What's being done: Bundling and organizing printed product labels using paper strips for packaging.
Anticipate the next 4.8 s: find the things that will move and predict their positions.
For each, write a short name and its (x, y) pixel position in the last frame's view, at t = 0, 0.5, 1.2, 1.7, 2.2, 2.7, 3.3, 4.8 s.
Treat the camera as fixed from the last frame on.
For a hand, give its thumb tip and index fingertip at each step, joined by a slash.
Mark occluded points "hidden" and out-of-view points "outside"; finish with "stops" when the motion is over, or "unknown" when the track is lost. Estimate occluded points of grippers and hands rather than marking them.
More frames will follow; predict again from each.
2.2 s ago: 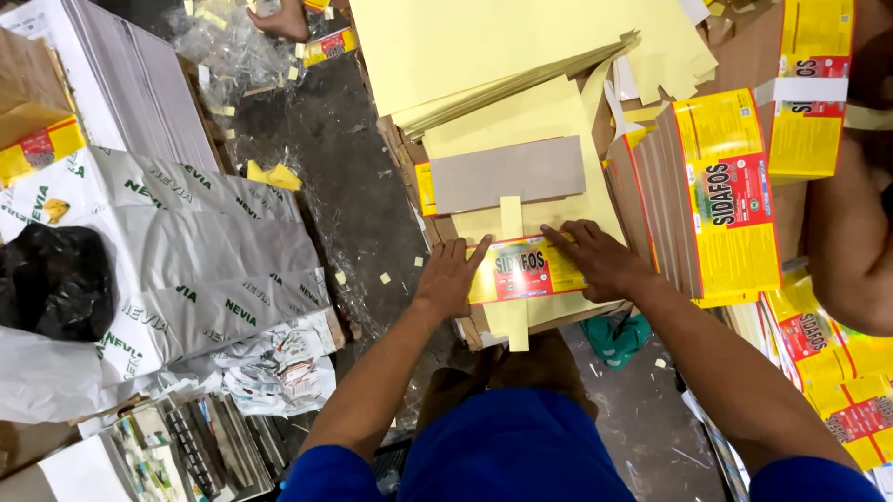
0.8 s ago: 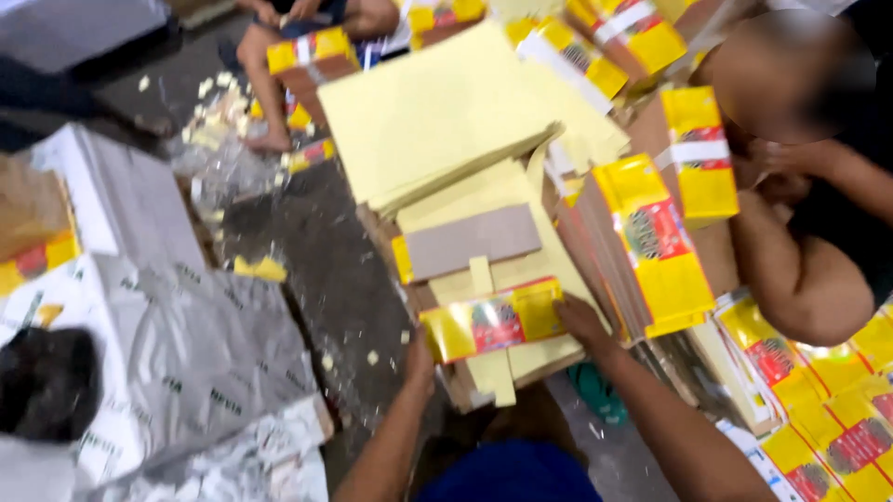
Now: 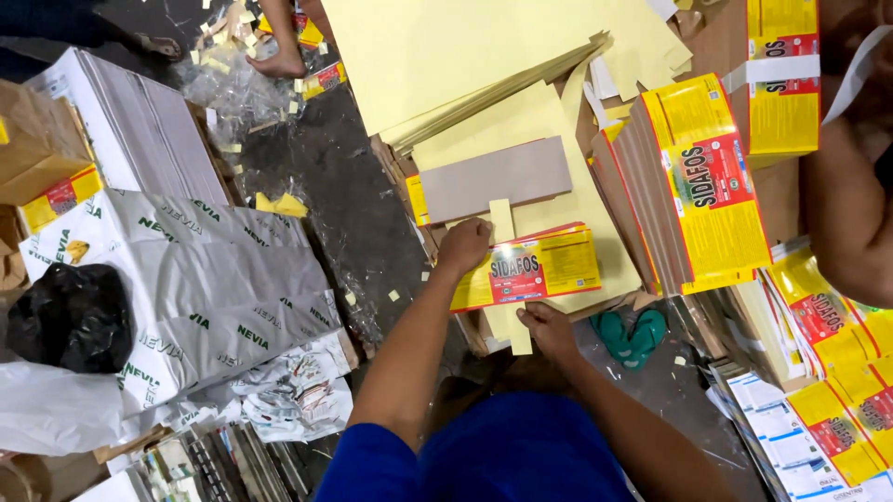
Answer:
pale yellow paper strip: (516, 314) (516, 314) (516, 314) (516, 314) (519, 313) (512, 307) (508, 311) (493, 241)
left hand: (485, 222)/(482, 226) (491, 230)/(486, 234) (554, 222)/(543, 239) (557, 221)/(541, 241) (503, 240)/(505, 228) (505, 324)/(503, 318) (499, 314)/(499, 310) (482, 290)/(468, 267)
right hand: (519, 313)/(518, 310) (525, 318)/(527, 314) (551, 299)/(545, 288) (543, 301)/(536, 280) (534, 342)/(536, 323) (513, 323)/(514, 309) (510, 312)/(510, 311) (566, 275)/(581, 247)

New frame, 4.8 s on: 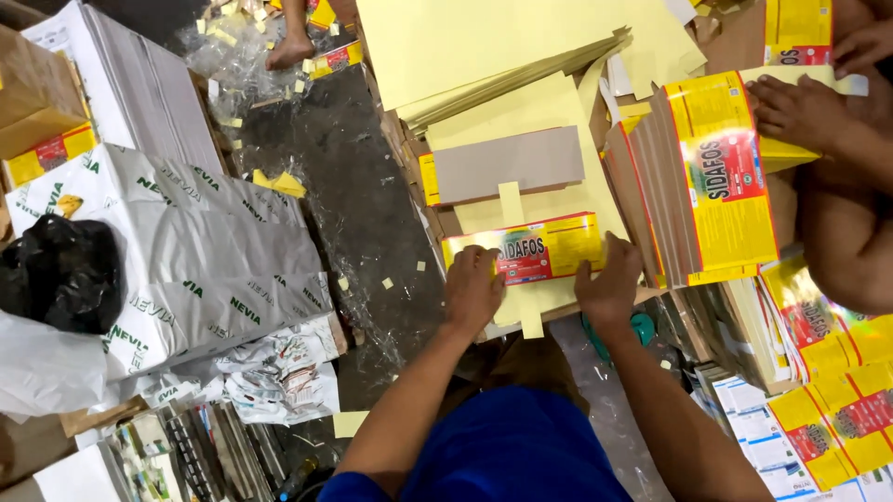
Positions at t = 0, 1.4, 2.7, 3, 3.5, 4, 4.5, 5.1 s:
stack of yellow SIDAFOS labels: (523, 252) (514, 262) (523, 264) (532, 296) (539, 305) (514, 206) (529, 163) (502, 209)
grey-backed label sheet: (508, 165) (508, 165) (508, 165) (508, 165) (508, 165) (508, 165) (488, 176) (503, 165)
left hand: (495, 274)/(483, 250) (507, 281)/(508, 250) (507, 291)/(504, 243) (502, 310)/(507, 296) (490, 326)/(495, 301) (423, 187)/(424, 191) (448, 190)/(427, 186) (415, 198)/(422, 191)
right hand: (579, 264)/(597, 237) (505, 331)/(529, 287) (542, 268)/(532, 245) (550, 314)/(545, 292) (558, 329)/(557, 303) (548, 218)/(533, 193) (561, 184)/(555, 158) (534, 227)/(517, 203)

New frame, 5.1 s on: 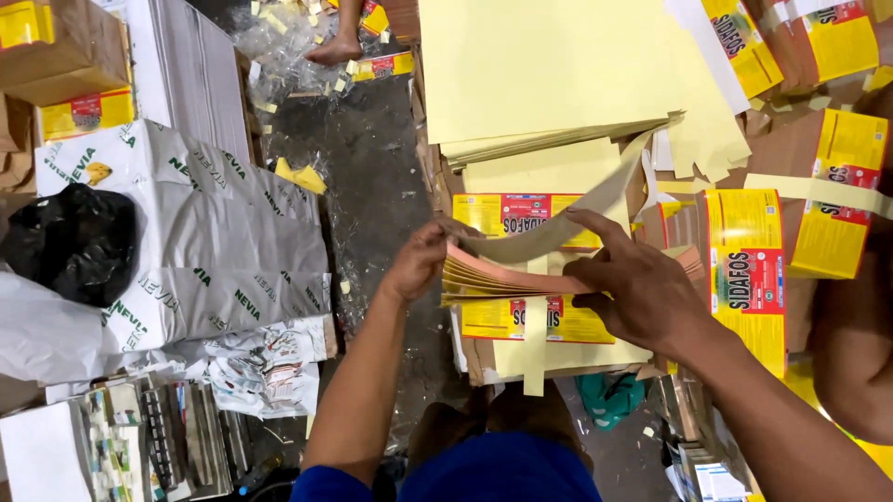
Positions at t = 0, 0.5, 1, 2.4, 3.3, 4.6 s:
stack of yellow SIDAFOS labels: (551, 278) (554, 321) (551, 328) (551, 318) (539, 312) (541, 318)
grey-backed label sheet: (558, 231) (547, 309) (551, 316) hidden hidden hidden
left hand: (455, 237)/(464, 231) (453, 314)/(479, 299) (495, 335)/(477, 297) (486, 325)/(470, 305) (478, 304)/(476, 302) (604, 271)/(584, 289)
right hand: (582, 304)/(569, 276) (579, 348)/(574, 324) (567, 344)/(562, 328) (603, 325)/(626, 302) (604, 311)/(608, 292) (573, 356)/(584, 334)

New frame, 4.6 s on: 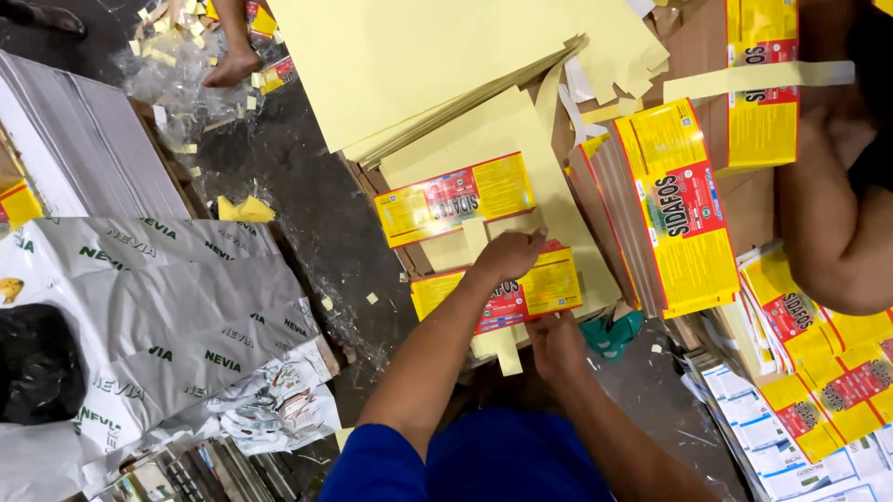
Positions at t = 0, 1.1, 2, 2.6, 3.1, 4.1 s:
pale yellow paper strip: (504, 339) (504, 339) (504, 339) (504, 339) (504, 339) (495, 382)
left hand: (544, 230)/(534, 252) (427, 215)/(431, 227) (443, 252)/(439, 271) (398, 289)/(428, 291) (396, 287)/(424, 289) (492, 356)/(490, 351)
right hand: (539, 321)/(547, 295) (471, 378)/(464, 350) (450, 347)/(448, 322) (596, 243)/(584, 263) (570, 259)/(560, 274) (520, 327)/(510, 316)

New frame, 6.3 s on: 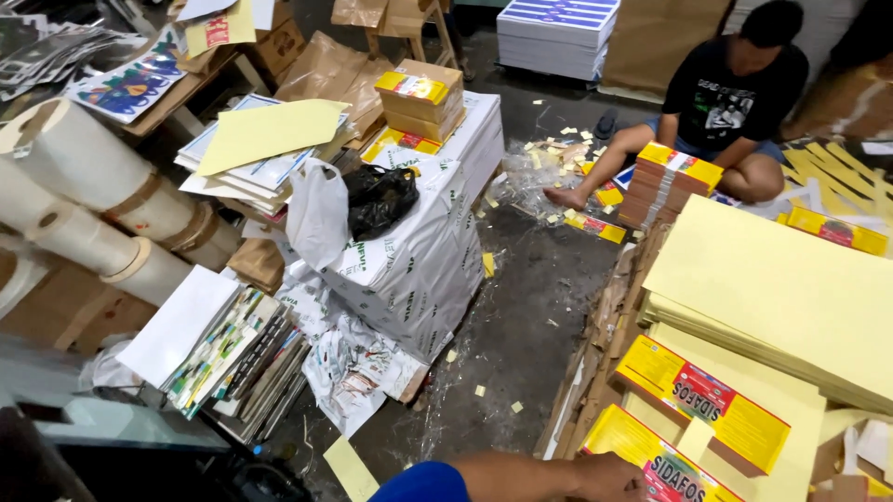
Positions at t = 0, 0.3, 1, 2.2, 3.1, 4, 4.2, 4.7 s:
pale yellow paper strip: (694, 441) outside outside outside outside outside outside outside
left hand: (641, 499)/(639, 495) (643, 501)/outside outside outside outside outside outside outside

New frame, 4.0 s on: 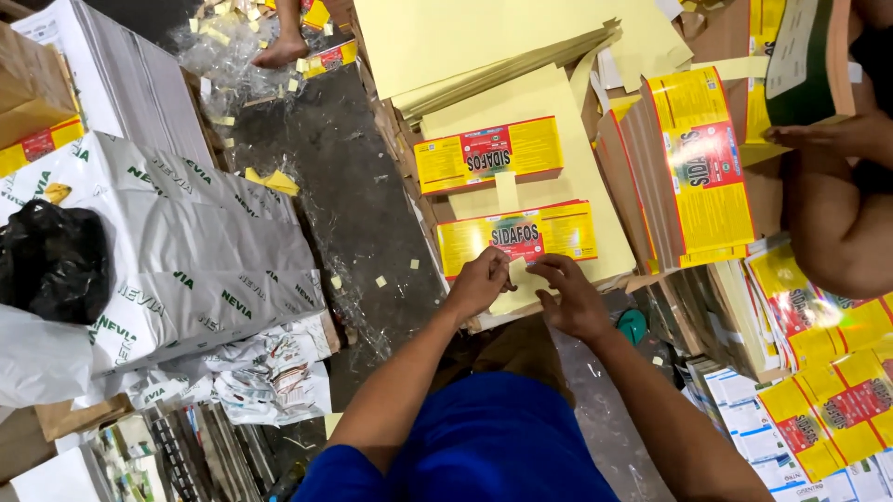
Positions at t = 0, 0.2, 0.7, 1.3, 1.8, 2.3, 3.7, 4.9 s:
left hand: (507, 265)/(506, 266) (504, 266)/(506, 264) (516, 288)/(516, 279) (473, 278)/(461, 253) (455, 285)/(458, 206) (450, 276)/(455, 212) (470, 251)/(442, 225) (489, 266)/(488, 209)
right hand: (540, 294)/(533, 267) (531, 296)/(522, 275) (531, 286)/(528, 278) (570, 267)/(576, 240) (570, 271)/(543, 192) (573, 263)/(530, 198) (572, 237)/(570, 232) (506, 199)/(510, 198)

